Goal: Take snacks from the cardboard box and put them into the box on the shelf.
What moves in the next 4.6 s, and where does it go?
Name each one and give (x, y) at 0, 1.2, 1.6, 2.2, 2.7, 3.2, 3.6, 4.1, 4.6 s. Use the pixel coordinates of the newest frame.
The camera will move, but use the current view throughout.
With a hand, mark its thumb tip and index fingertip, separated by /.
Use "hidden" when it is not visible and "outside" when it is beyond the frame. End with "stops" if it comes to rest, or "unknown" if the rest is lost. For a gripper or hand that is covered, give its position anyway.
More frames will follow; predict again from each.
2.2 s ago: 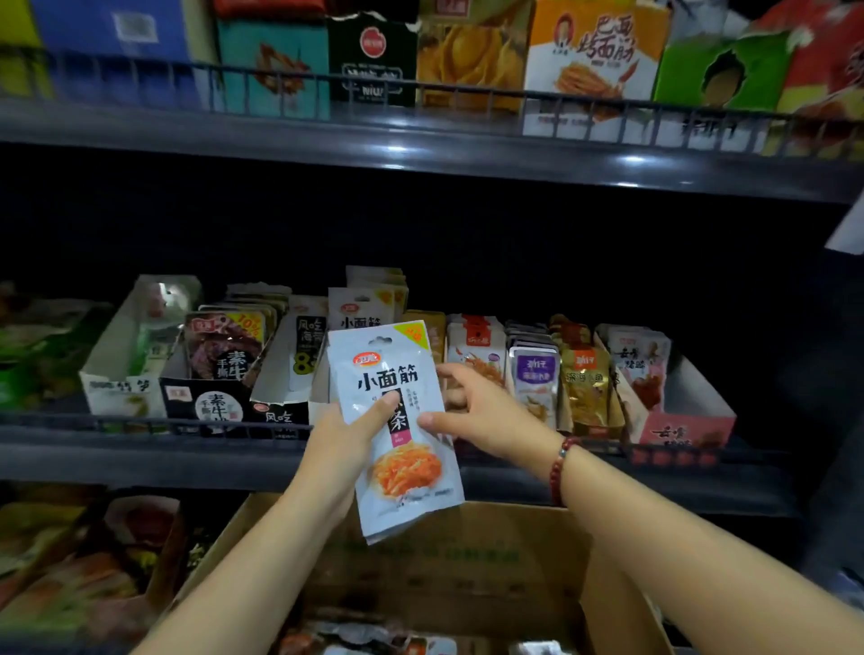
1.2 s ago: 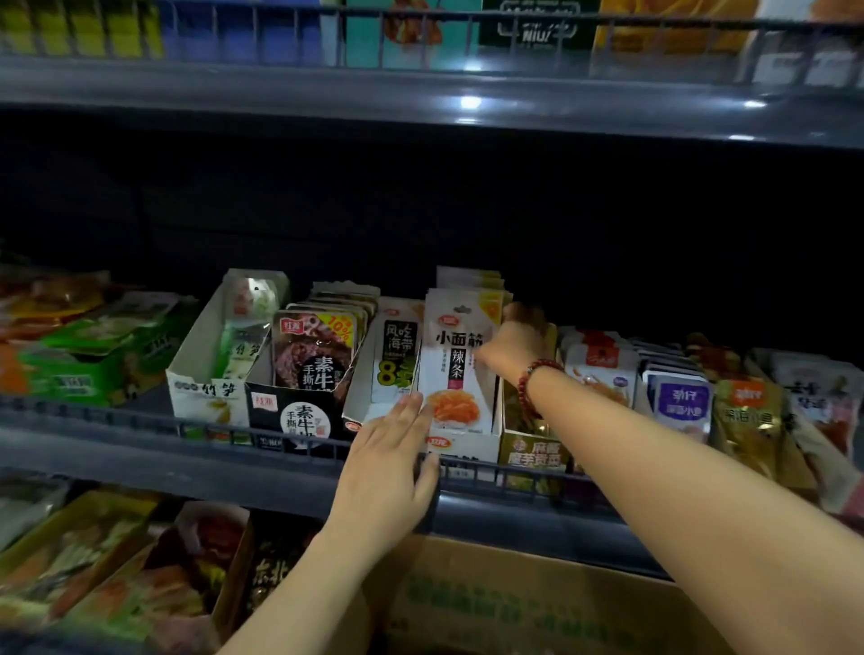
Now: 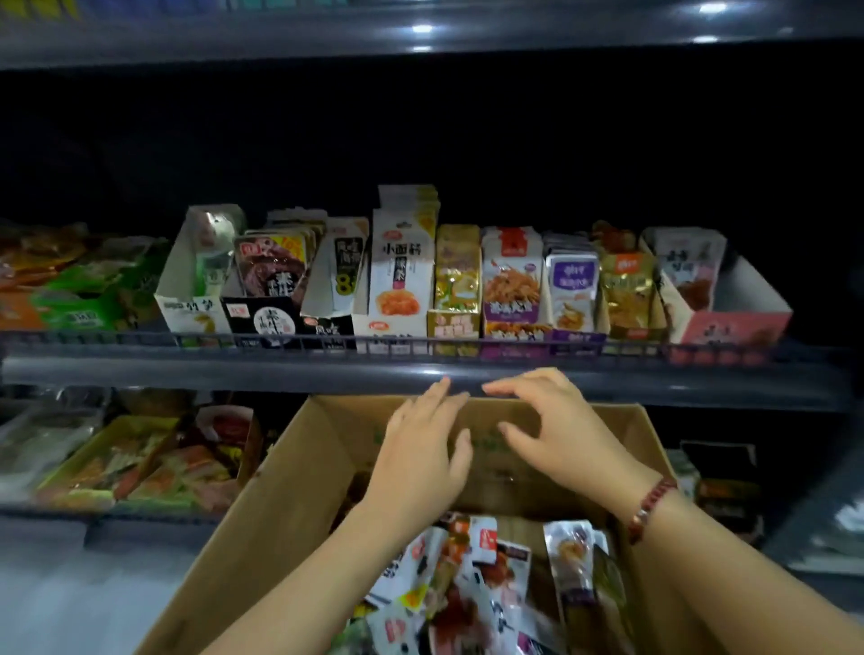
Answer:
purple and white fish snack packets: (571, 560) (571, 560) (592, 569) (584, 552) (549, 479) (454, 395) (460, 431) (423, 411) (486, 415)
yellow konjac snack packets: (601, 614) (601, 614) (601, 614) (618, 617) (598, 567) (578, 484) (603, 485) (557, 518) (583, 550)
left hand: (470, 422)/(471, 378) (631, 605)/(607, 595) (626, 597)/(614, 594) (600, 639)/(599, 619) (570, 568)/(567, 542) (532, 479)/(525, 455) (508, 474)/(504, 455) (461, 445)/(457, 433) (530, 490)/(515, 450)
right hand: (493, 424)/(475, 382) (674, 544)/(646, 477) (677, 548)/(648, 479) (675, 549)/(648, 477) (655, 539)/(641, 467) (602, 506)/(604, 451) (610, 450)/(627, 470) (578, 442)/(576, 432) (513, 513)/(547, 453)

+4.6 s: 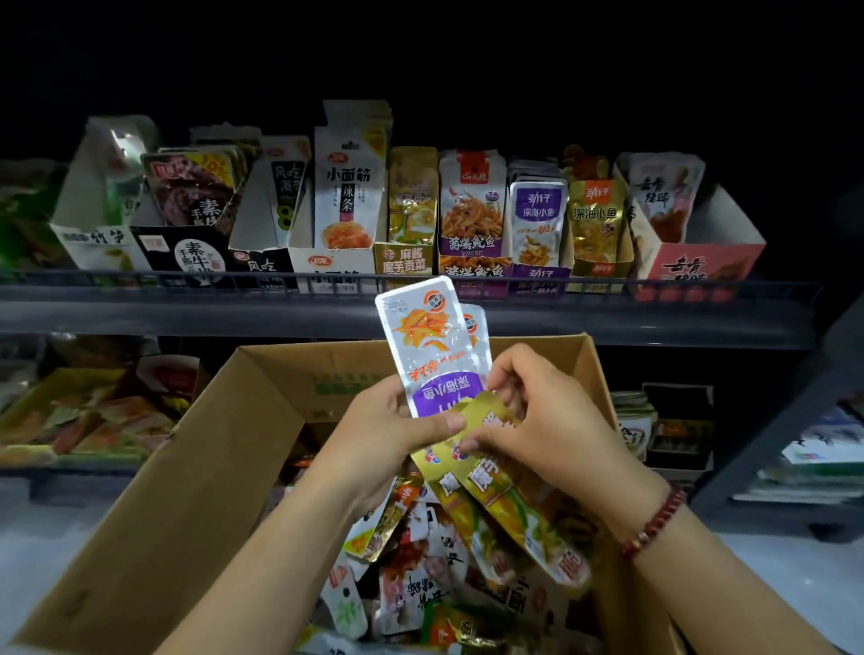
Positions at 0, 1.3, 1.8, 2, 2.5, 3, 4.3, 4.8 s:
purple and white fish snack packets: (435, 354) (437, 369) (400, 326) (384, 317) (348, 302) (341, 299) (346, 301) (434, 355)
yellow konjac snack packets: (497, 489) (526, 410) (476, 345) (459, 331) (447, 208) (412, 194) (409, 203) (416, 201)
left hand: (468, 428)/(457, 387) (458, 390)/(435, 361) (449, 370)/(424, 320) (428, 360)/(404, 310) (369, 312)/(341, 287) (356, 309)/(329, 286) (361, 308)/(335, 287) (445, 390)/(420, 347)
right hand: (449, 452)/(487, 388) (503, 366)/(515, 353) (458, 288)/(473, 293) (446, 288)/(456, 283) (439, 185)/(466, 163) (403, 175)/(433, 134) (410, 195)/(413, 155) (454, 299)/(465, 297)

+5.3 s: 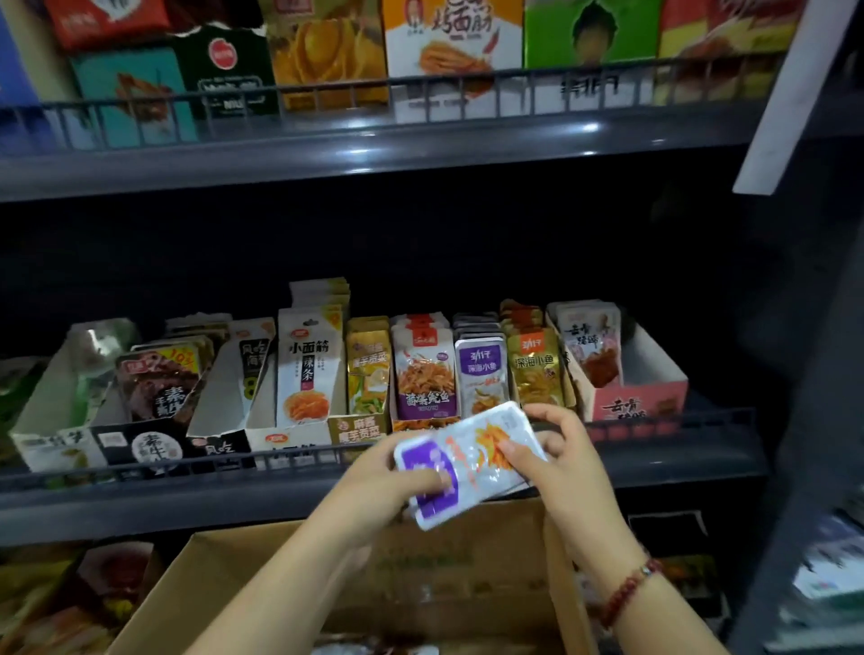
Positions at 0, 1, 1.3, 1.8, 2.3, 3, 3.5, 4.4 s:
purple and white fish snack packets: (468, 463) (478, 379) (486, 392) (495, 381) (483, 380) stops
single yellow konjac snack packet: hidden hidden hidden hidden outside outside outside (347, 538)
left hand: (452, 481)/(440, 447) (473, 349)/(486, 324) (484, 367)/(521, 335) (508, 381)/(503, 334) (425, 593)/(437, 585) outside outside (390, 548)/(405, 537)
right hand: (499, 438)/(519, 415) (508, 457)/(512, 397) (508, 459)/(511, 397) (508, 456)/(511, 396) (502, 569)/(502, 497) (490, 587)/(476, 518) (482, 607)/(467, 590) outside/(426, 541)

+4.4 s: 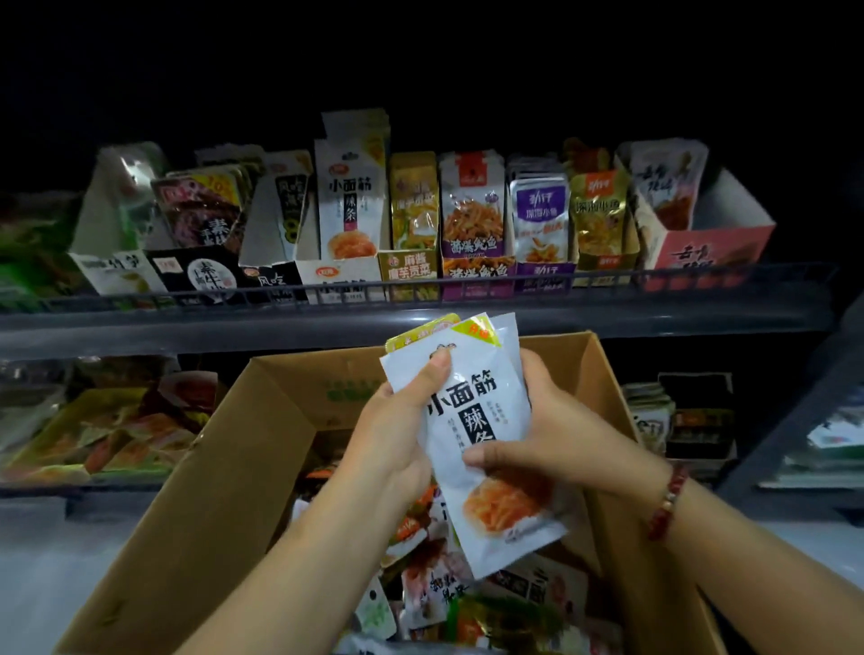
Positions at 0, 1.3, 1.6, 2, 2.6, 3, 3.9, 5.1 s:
white spicy gluten strip packets: (479, 443) (498, 432) (476, 367) (499, 400) (499, 369) (457, 325) (352, 144) (346, 209)
single yellow konjac snack packet: (419, 334) (392, 413) (349, 384) (355, 405) (407, 383) (383, 376) (259, 321) (307, 309)
left hand: (453, 355)/(461, 353) (416, 371)/(431, 383) (367, 355)/(372, 334) (380, 354)/(406, 372) (428, 375)/(449, 362) (417, 357)/(432, 339) (265, 303)/(262, 293) (308, 286)/(317, 282)
right hand: (458, 457)/(483, 355) (485, 429)/(485, 402) (500, 370)/(507, 350) (513, 384)/(506, 358) (491, 358)/(482, 344) (454, 288)/(454, 289) (346, 151)/(371, 129) (312, 308)/(332, 318)

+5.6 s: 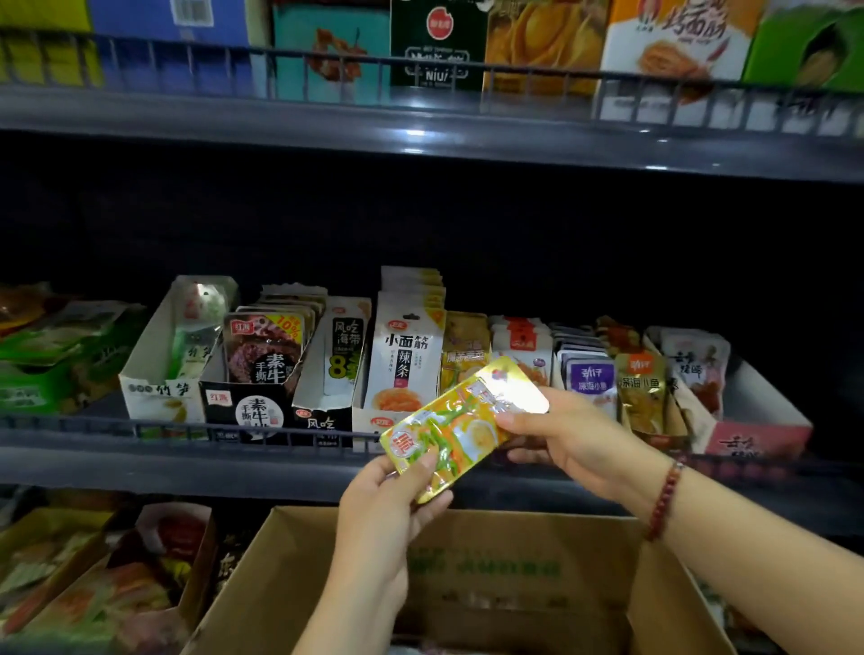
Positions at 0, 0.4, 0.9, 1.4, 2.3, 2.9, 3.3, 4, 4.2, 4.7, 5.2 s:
single yellow konjac snack packet: (463, 428) (495, 333) (465, 370) stops
left hand: (434, 454)/(426, 449) (443, 425)/(440, 377) (441, 494)/(440, 409) (501, 509)/(507, 474) outside outside outside outside outside outside outside
right hand: (491, 418)/(488, 407) (511, 310)/(514, 307) (470, 345)/(474, 314) (551, 484)/(534, 469) outside outside outside outside outside stops

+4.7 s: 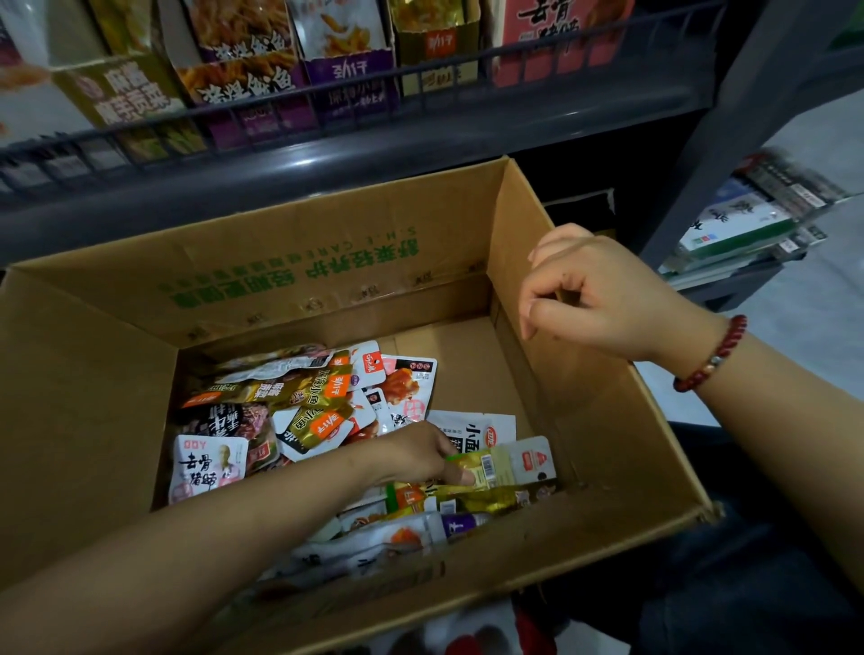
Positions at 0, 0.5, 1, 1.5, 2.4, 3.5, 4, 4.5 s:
yellow konjac snack packets: (499, 498) (506, 489) (418, 385) (284, 304) (289, 270) (163, 312) (202, 337) (230, 246)
gold, green and white snack packets: (479, 471) (465, 470) (391, 342) (173, 275) (110, 261) (42, 265) (25, 244) outside
left hand: (477, 475)/(465, 474) (474, 480)/(459, 464) (410, 364)/(400, 361) (248, 274)/(272, 263) (232, 276)/(204, 226) (166, 271)/(172, 236) (183, 269)/(151, 228) (62, 195)/outside
right hand: (515, 295)/(523, 336) (515, 297)/(522, 335) (489, 306)/(502, 328) (307, 323)/(338, 291) (343, 254)/(325, 252) (243, 462)/(198, 346) (252, 322)/(211, 242) (230, 232)/(246, 171)

